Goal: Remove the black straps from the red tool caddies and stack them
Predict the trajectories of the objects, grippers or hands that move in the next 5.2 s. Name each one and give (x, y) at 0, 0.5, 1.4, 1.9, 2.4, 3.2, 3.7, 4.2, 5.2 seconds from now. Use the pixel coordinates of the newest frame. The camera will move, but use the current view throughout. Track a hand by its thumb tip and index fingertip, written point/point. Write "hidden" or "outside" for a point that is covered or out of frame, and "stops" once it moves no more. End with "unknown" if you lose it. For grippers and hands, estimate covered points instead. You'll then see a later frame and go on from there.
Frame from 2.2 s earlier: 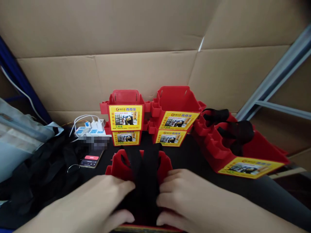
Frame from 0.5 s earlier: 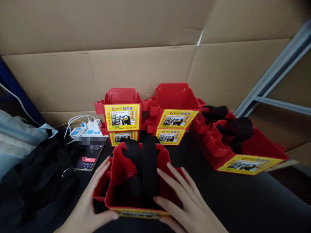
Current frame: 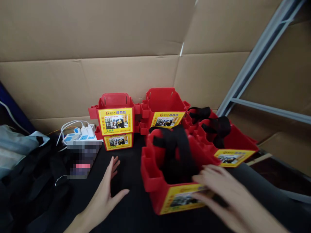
red tool caddy with black strap: (179, 173) (203, 129) (218, 102) (211, 105) (200, 108) stops
pile of black straps: (32, 191) (32, 191) (32, 191) (32, 191) (32, 191) (32, 191) (32, 191) (36, 190) (42, 188)
left hand: (125, 187)/(112, 157) (130, 198)/(136, 179) (129, 194)/(136, 178) (131, 198)/(136, 178) (131, 179)/(135, 162) (129, 174)/(133, 161) (128, 173)/(133, 162) unknown

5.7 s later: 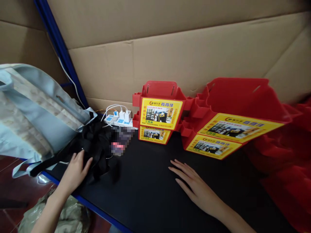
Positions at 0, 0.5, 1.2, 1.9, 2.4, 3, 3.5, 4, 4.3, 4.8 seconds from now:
smartphone: hidden hidden hidden hidden (74, 140) (76, 150) (73, 149) (71, 149) (76, 146) (77, 149)
pile of black straps: (95, 150) (90, 153) (91, 153) (91, 154) (95, 157) stops
left hand: (90, 157)/(87, 147) (58, 152)/(57, 146) (74, 145)/(71, 139) (71, 149)/(66, 145) (76, 147)/(62, 137) (74, 164)/(61, 147) (75, 161)/(57, 148) (72, 158)/(57, 148) (80, 151)/(72, 139) (158, 177)/(163, 164)

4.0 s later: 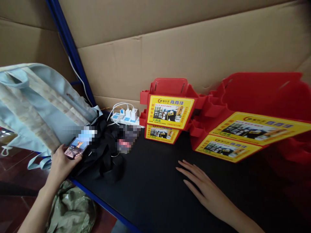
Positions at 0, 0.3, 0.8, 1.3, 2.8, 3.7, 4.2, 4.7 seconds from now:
red tool caddy with yellow label: (260, 109) (260, 109) (260, 109) (260, 109) (273, 102) (189, 165) (187, 166) (186, 166)
left hand: (80, 154)/(66, 144) (88, 147)/(81, 136) (165, 177)/(171, 164) (160, 170)/(170, 164) (232, 152)/(234, 137) (144, 194)/(143, 160) (160, 188)/(165, 165) (132, 182)/(139, 171)
right hand: (184, 182)/(176, 168) (185, 180)/(176, 168) (188, 182)/(177, 168) (197, 178)/(186, 161) (289, 101)/(278, 95) (195, 194)/(180, 174) (205, 201)/(202, 174) (207, 209)/(200, 189)

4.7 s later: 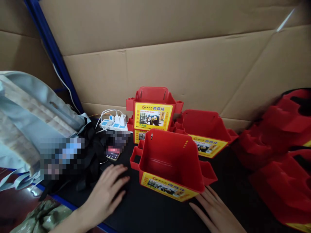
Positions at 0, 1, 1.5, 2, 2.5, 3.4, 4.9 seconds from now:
long black strap: hidden (163, 128) (203, 117) (196, 122) (179, 129) (172, 130) (198, 139)
left hand: (121, 189)/(129, 177) (178, 145)/(179, 118) (128, 118)/(119, 124) (125, 103)/(119, 107) (164, 132)/(152, 128) (164, 129)/(164, 126) (170, 135)/(178, 135)
right hand: (191, 205)/(185, 187) (173, 124)/(160, 124) outside (306, 127)/outside (204, 129)/(196, 131) (196, 140)/(189, 143) (192, 141)/(183, 143)

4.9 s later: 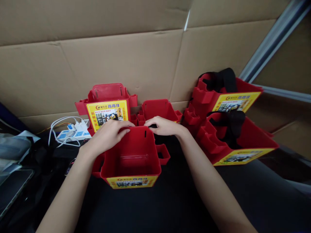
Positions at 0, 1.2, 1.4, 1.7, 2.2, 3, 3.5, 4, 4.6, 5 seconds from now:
red tool caddy with yellow label: (132, 158) (131, 158) (131, 158) (132, 157) (134, 161) (136, 161) (134, 161) (134, 162) (125, 169) (126, 169)
long black strap: (152, 126) (151, 127) (150, 125) (151, 127) (145, 133) (115, 143) (98, 148) (140, 140) (122, 143) (122, 145)
left hand: (128, 129)/(135, 127) (128, 130)/(136, 128) (128, 129)/(136, 127) (128, 129)/(134, 126) (145, 137)/(142, 140) unknown
right hand: (149, 129)/(143, 133) (146, 130)/(139, 133) (146, 129)/(140, 131) (146, 131)/(139, 134) (150, 132)/(145, 132) (152, 133)/(153, 134) (151, 134)/(155, 135) (152, 135)/(156, 135) (146, 141)/(149, 141) (143, 142)/(141, 143)

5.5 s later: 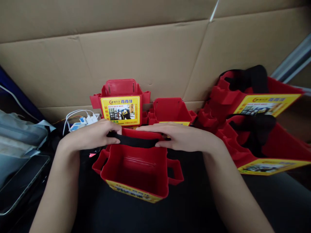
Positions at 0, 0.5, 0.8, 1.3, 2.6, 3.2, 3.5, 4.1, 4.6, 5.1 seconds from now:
red tool caddy with yellow label: (137, 166) (138, 166) (141, 161) (144, 158) (146, 162) (145, 162) (147, 162) (146, 160) (148, 160) (151, 161)
long black strap: (137, 141) (144, 145) (131, 138) (119, 131) (120, 155) (102, 162) (98, 158) (149, 198) (152, 190) (155, 190)
left hand: (121, 141)/(120, 139) (133, 148)/(129, 149) (102, 141)/(104, 139) (73, 117)/(68, 119) (105, 178)/(104, 204) (64, 147)/(65, 144) (28, 123)/(22, 123) (127, 121)/(128, 117) (131, 133)/(129, 136) (132, 134)/(129, 137)
right hand: (158, 142)/(141, 131) (164, 140)/(146, 134) (169, 138)/(152, 134) (167, 136)/(149, 125) (143, 140)/(141, 144) (164, 177)/(160, 177) (172, 184)/(170, 183) (155, 131)/(144, 123) (154, 135)/(140, 126) (150, 121)/(141, 126)

